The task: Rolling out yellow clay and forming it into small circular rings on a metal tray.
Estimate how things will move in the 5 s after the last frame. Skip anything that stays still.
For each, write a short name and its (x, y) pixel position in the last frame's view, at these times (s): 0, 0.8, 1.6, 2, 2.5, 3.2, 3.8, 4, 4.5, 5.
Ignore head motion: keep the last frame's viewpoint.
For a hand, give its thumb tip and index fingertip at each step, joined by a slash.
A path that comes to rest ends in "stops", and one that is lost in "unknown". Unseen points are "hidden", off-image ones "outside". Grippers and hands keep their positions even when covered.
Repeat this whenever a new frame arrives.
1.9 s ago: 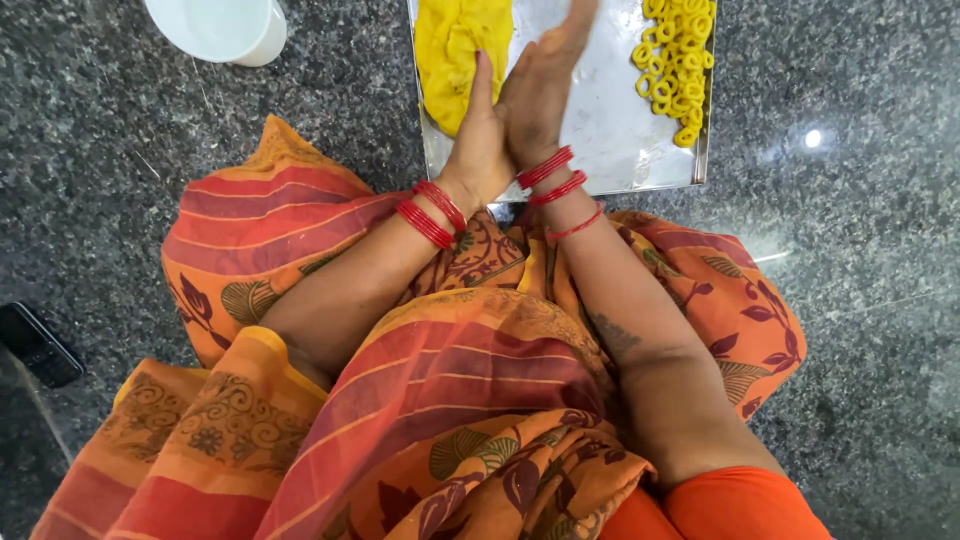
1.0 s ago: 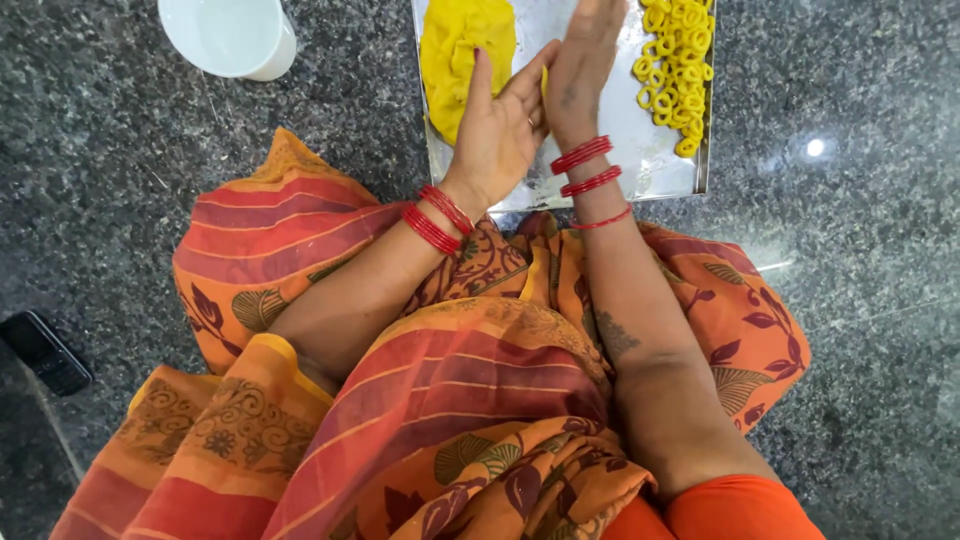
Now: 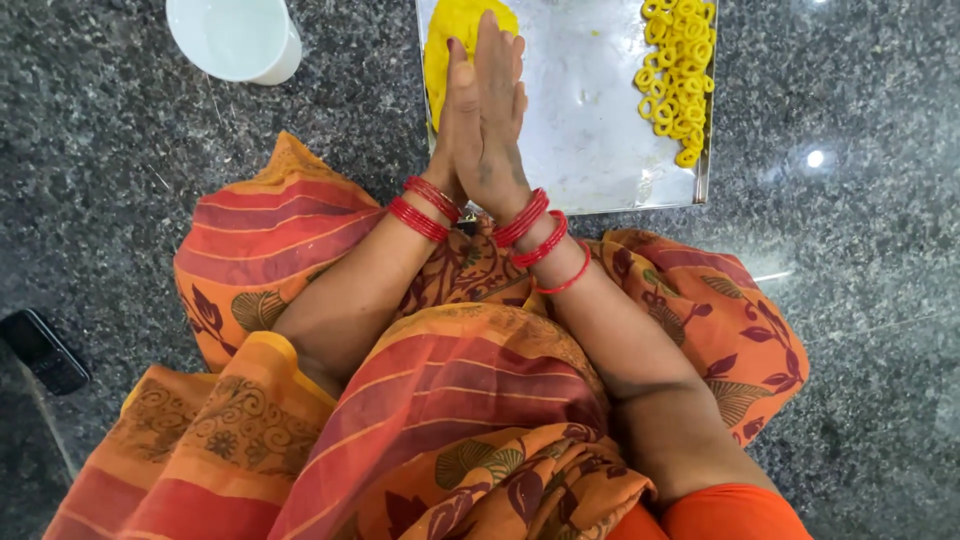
small piece of yellow clay: hidden (478, 51) (497, 56) (501, 62) (503, 60) (517, 67) (520, 68) (517, 69) (523, 76) (514, 67)
left hand: (451, 61)/(500, 32) (458, 41)/(463, 9) (477, 53)/(475, 27) (490, 66)/(483, 30) (491, 65)/(494, 40) (500, 56)/(502, 51) (507, 61)/(515, 58) stops
right hand: (476, 89)/(503, 31) (513, 70)/(514, 56) (514, 52)/(519, 53) (528, 48)/(511, 51) (515, 52)/(517, 48) (530, 55)/(527, 48) (524, 67)/(520, 45) (523, 67)/(524, 61) (525, 58)/(528, 68) (518, 70)/(520, 64)

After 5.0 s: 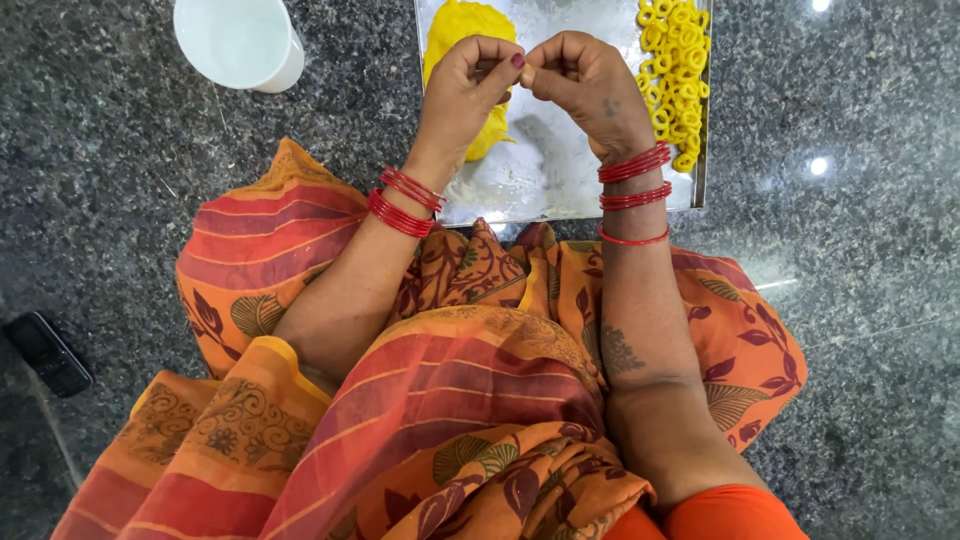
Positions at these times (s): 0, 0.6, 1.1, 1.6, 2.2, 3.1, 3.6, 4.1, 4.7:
small piece of yellow clay: (523, 71) (530, 69) (522, 53) (536, 57) (532, 53) (528, 49) (531, 51) (545, 70) (702, 67)
left hand: (518, 60)/(517, 60) (520, 64)/(522, 56) (509, 54)/(514, 57) (525, 53)/(528, 65) (519, 53)/(525, 68) (509, 45)/(519, 52) (523, 56)/(520, 57) (507, 78)/(508, 72) (500, 87)/(503, 82)
right hand: (527, 74)/(530, 67) (539, 56)/(533, 66) (525, 64)/(526, 37) (541, 57)/(540, 44) (534, 54)/(529, 43) (538, 43)/(527, 27) (567, 21)/(535, 27) (544, 75)/(548, 71) (703, 66)/(708, 82)

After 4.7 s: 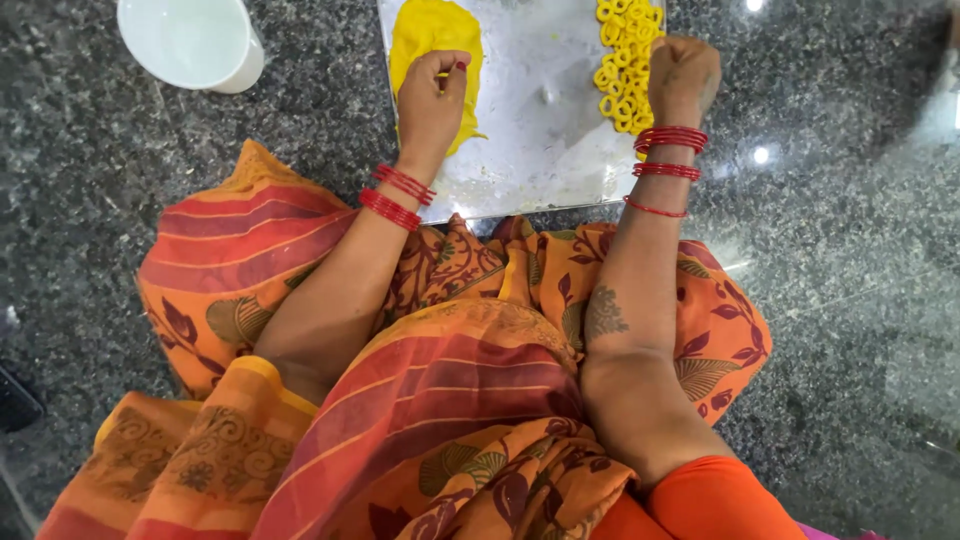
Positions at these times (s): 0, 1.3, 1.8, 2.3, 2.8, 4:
small piece of yellow clay: hidden (483, 131) (544, 82) hidden hidden (460, 85)
left hand: (461, 66)/(463, 60) (475, 124)/(478, 120) (486, 76)/(490, 90) (424, 17)/(494, 7) (433, 37)/(477, 21) outside
right hand: (660, 42)/(665, 58) (486, 132)/(497, 131) (560, 83)/(546, 89) (435, 136)/(449, 75) (446, 134)/(473, 75) (547, 50)/(517, 25)

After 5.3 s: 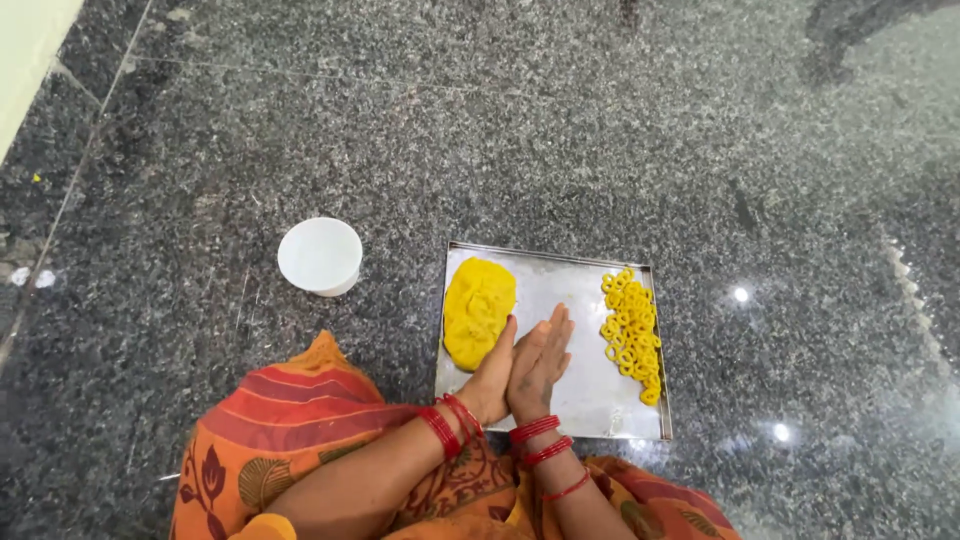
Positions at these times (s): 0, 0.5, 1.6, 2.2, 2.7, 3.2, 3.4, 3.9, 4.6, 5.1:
small piece of yellow clay: hidden hidden (522, 373) (508, 357) (496, 343) (507, 316) (526, 306) stops
left hand: (512, 320)/(553, 328) (509, 327)/(544, 325) (505, 316)/(556, 322) (489, 308)/(537, 307) (464, 293)/(517, 287) (467, 285)/(514, 287) (514, 307)/(520, 303) (512, 304)/(521, 298) (489, 294)/(494, 292) (498, 304)/(509, 292)
right hand: (541, 332)/(561, 310) (531, 345)/(548, 321) (567, 313)/(589, 296) (519, 329)/(549, 297) (569, 302)/(561, 296) (509, 333)/(512, 326) (533, 316)/(538, 311) (531, 321)/(535, 302) (542, 317)/(535, 306) (545, 318)/(534, 304)

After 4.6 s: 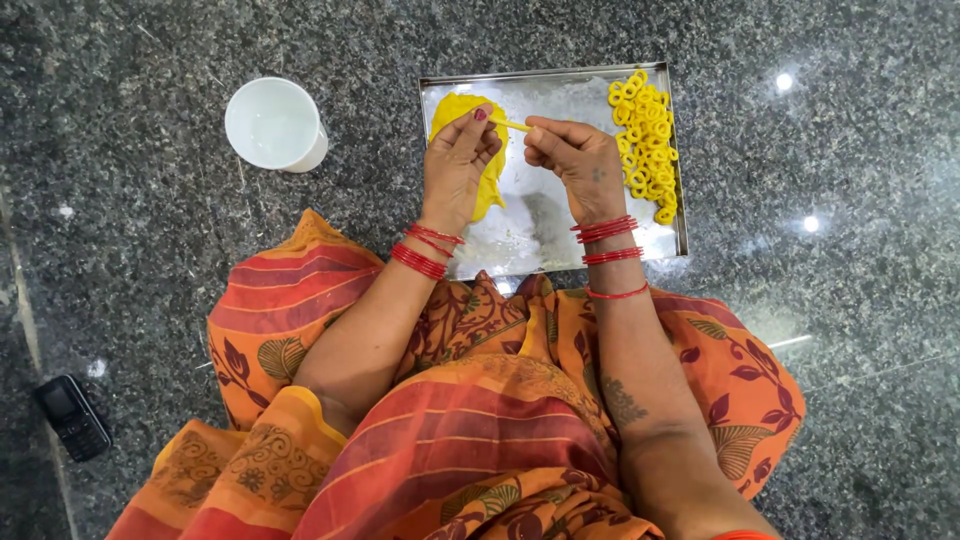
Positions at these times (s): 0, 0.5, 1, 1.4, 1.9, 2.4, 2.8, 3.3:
small piece of yellow clay: (511, 125) (518, 129) (526, 137) (523, 133) (523, 143) (529, 143) (518, 142) (523, 136)
left hand: (477, 119)/(484, 115) (490, 129)/(502, 113) (504, 133)/(509, 125) (504, 130)/(510, 126) (513, 134)/(514, 132) (526, 146)/(527, 141) (513, 139)/(516, 139) (506, 130)/(518, 128)

